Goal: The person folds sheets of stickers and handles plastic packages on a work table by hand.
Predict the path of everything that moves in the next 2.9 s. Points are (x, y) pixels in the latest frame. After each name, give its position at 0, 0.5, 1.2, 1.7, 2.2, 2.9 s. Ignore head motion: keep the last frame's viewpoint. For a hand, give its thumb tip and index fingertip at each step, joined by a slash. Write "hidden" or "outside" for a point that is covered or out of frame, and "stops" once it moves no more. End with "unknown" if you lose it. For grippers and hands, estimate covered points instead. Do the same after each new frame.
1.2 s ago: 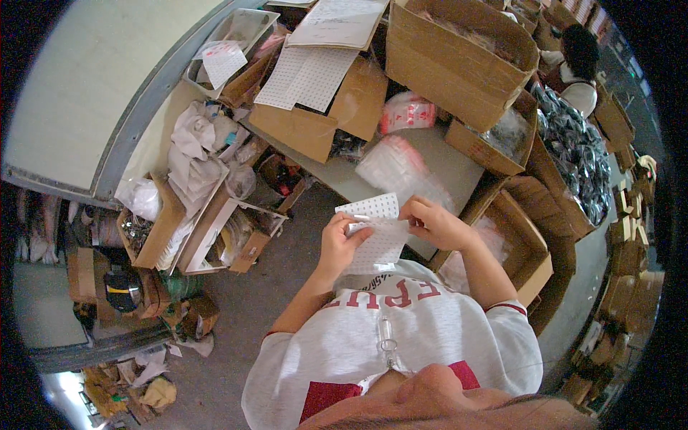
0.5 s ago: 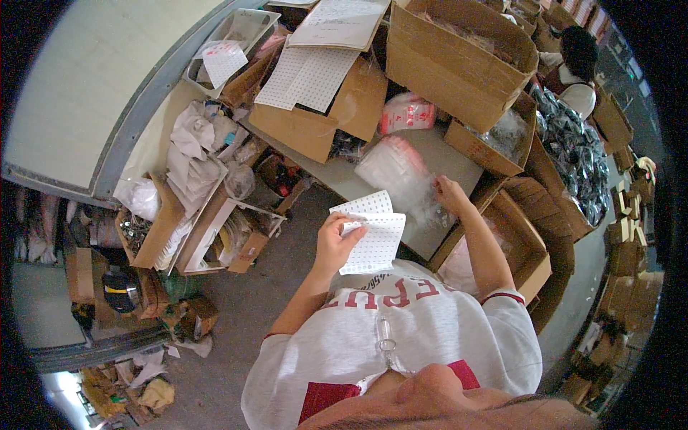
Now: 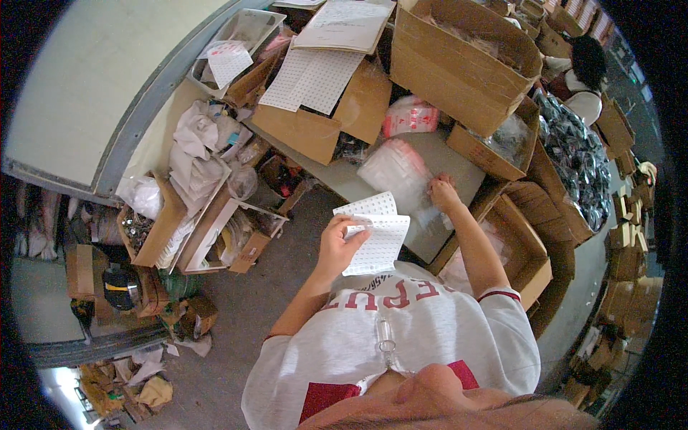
left hand: (365, 233)/(361, 225) (366, 235)/(364, 226) (370, 243)/(371, 234) (371, 247)/(375, 236) (366, 238)/(369, 229) (366, 239)/(366, 229)
right hand: (429, 192)/(431, 189) (413, 219)/(414, 210) (410, 226)/(414, 217) (414, 225)/(412, 220) (441, 201)/(439, 197) (432, 203)/(438, 188)

